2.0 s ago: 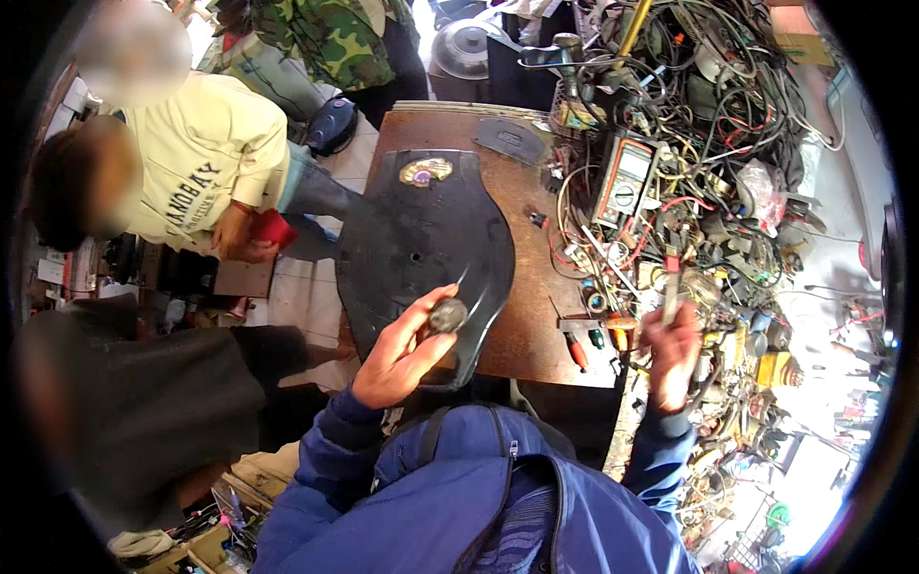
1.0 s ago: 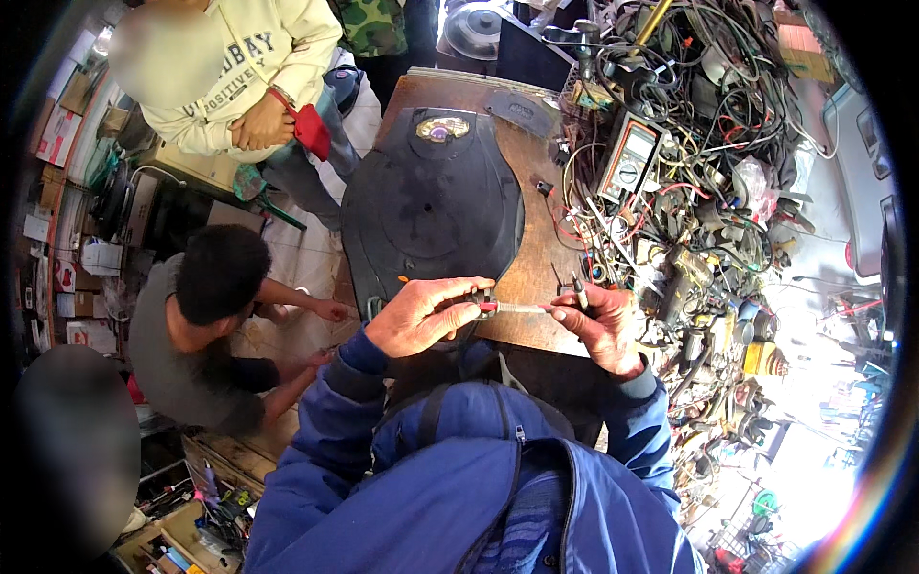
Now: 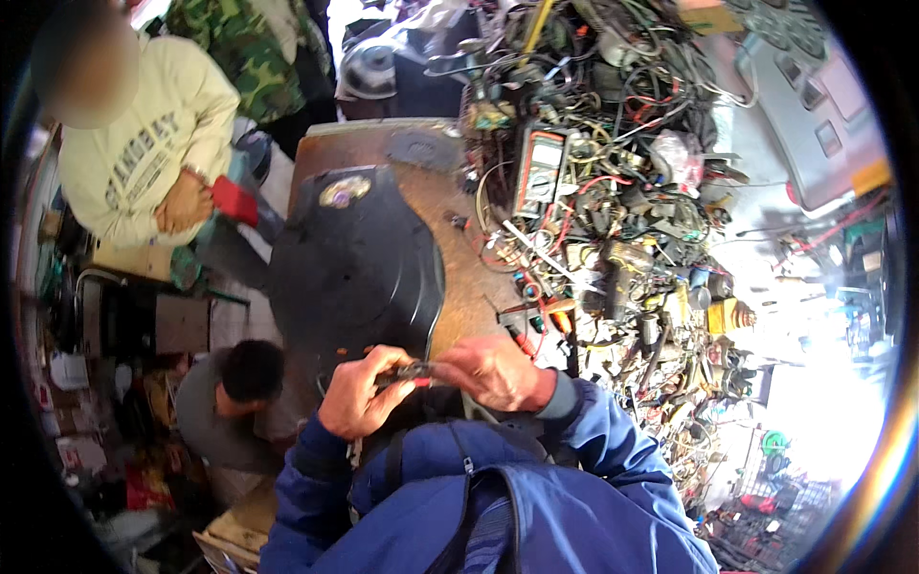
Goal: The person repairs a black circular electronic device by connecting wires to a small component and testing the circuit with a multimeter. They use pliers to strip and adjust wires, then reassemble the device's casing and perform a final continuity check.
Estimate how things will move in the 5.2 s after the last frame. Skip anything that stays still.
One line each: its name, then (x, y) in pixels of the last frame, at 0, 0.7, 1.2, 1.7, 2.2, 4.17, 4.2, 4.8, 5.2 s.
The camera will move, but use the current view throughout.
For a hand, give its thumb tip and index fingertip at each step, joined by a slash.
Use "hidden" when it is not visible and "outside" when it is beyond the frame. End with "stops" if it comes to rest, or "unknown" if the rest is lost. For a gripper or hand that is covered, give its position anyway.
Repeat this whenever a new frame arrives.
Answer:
black power plug with cord: (391, 376) (410, 371) (393, 402) (361, 389) (347, 360) (357, 364) stops
red multimeter probe: (429, 382) (443, 387) (434, 414) (415, 393) (385, 376) (394, 381) stops
black multimeter probe: (421, 369) (441, 372) (429, 394) (408, 371) (388, 351) stops
left hand: (407, 384)/(404, 364) (425, 379)/(423, 369) (404, 410)/(403, 397) (372, 391)/(371, 383) (348, 364)/(348, 354) (355, 371)/(357, 359) stops
right hand: (443, 373)/(443, 371) (458, 375)/(456, 374) (439, 430)/(446, 379) (437, 398)/(442, 352) (399, 232)/(417, 202) (386, 215)/(385, 188) stops

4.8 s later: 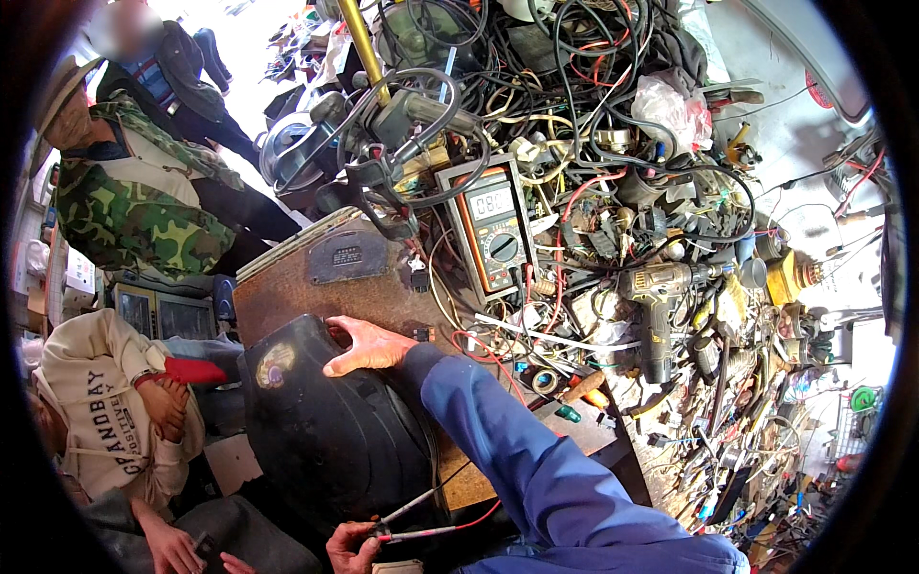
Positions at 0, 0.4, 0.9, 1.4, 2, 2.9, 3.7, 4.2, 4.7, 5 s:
black power plug with cord: (373, 532) (374, 533) (373, 533) (374, 533) (380, 530) outside (352, 564) (338, 534) (343, 523) (339, 534)
red multimeter probe: (418, 534) (418, 535) (419, 535) (420, 534) (424, 529) (475, 569) (423, 542) (497, 475) (593, 383) (512, 470)
black multimeter probe: (409, 507) (408, 507) (409, 507) (409, 507) (413, 505) (462, 564) (416, 541) (485, 471) (592, 380) (496, 445)
left hand: (375, 539)/(372, 526) (376, 539)/(371, 526) (375, 539)/(372, 527) (374, 540)/(372, 529) (382, 532)/(378, 521) outside/(433, 573) (367, 565)/(351, 555) (350, 539)/(341, 525) (357, 530)/(347, 517) (354, 542)/(343, 525)
right hand: (329, 372)/(327, 320) (334, 374)/(325, 322) (332, 372)/(326, 322) (330, 371)/(328, 322) (331, 367)/(335, 323) (495, 563)/(464, 546) (425, 547)/(405, 538) (487, 485)/(505, 482) (580, 392)/(597, 396) (486, 461)/(501, 444)

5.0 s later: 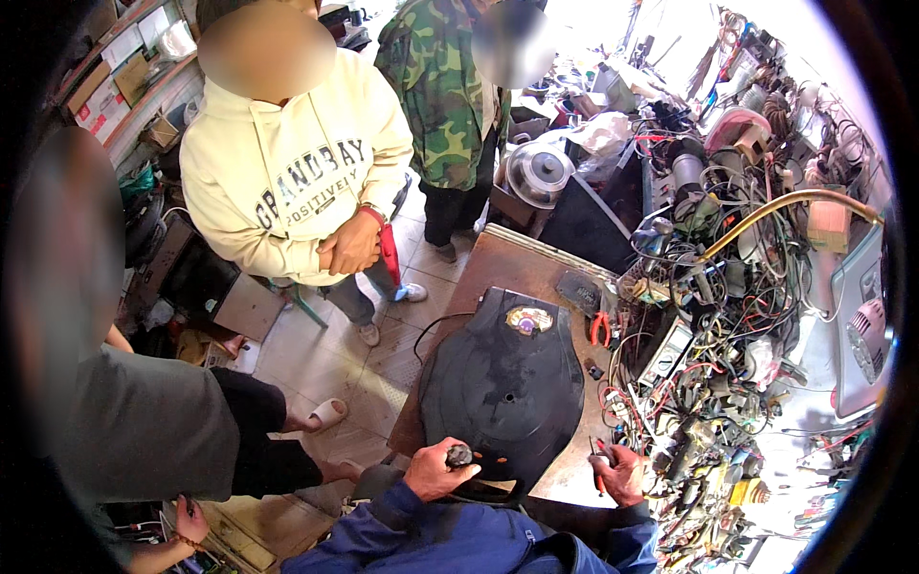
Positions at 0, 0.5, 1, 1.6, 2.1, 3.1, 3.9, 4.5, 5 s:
black power plug with cord: (459, 456) (480, 473) (515, 491) (515, 496) (487, 488) (502, 493) (487, 470) (565, 496) (591, 496)
red multimeter probe: (597, 475) (515, 496) (545, 499) (558, 498) (569, 486) (574, 473) (630, 446) hidden hidden
black multimeter probe: (606, 453) (519, 489) (543, 492) (556, 490) (568, 479) (574, 467) hidden hidden hidden
left hand: (477, 468)/(466, 451) (504, 490)/(493, 465) (534, 499)/(525, 494) (540, 505)/(537, 497) (513, 488)/(498, 477) (507, 502)/(509, 470) (487, 489)/(484, 463) (557, 509)/(553, 495) (415, 502)/(419, 492)
right hand: (594, 460)/(606, 456) (519, 505)/(527, 485) (533, 505)/(540, 487) (558, 489)/(539, 478) (577, 473)/(558, 477) (560, 471)/(564, 462) (628, 456)/(621, 460) (553, 515)/(560, 484) (592, 504)/(602, 477)

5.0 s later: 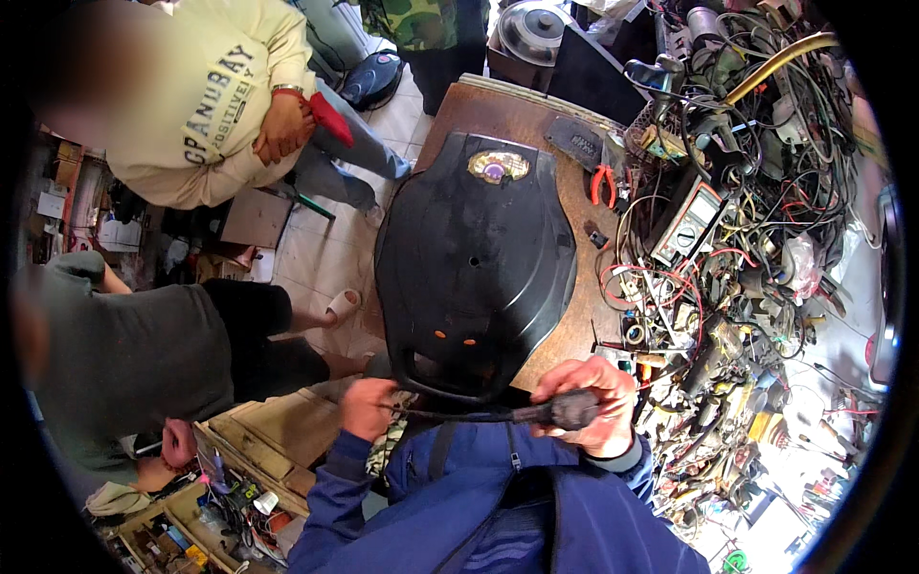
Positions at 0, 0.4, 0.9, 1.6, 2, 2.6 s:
black power plug with cord: (569, 410) (716, 360) (714, 445) (697, 450) (737, 462) (733, 458)
left hand: (385, 396)/(388, 385) (285, 228)/(277, 238) (494, 137)/(507, 95) (525, 128)/(523, 108) (477, 136)/(468, 129) (438, 123)/(436, 122)
right hand: (543, 434)/(561, 396) (704, 380)/(706, 348) (688, 473)/(691, 468) (647, 510)/(649, 500) (689, 536)/(698, 521) (696, 522)/(701, 505)

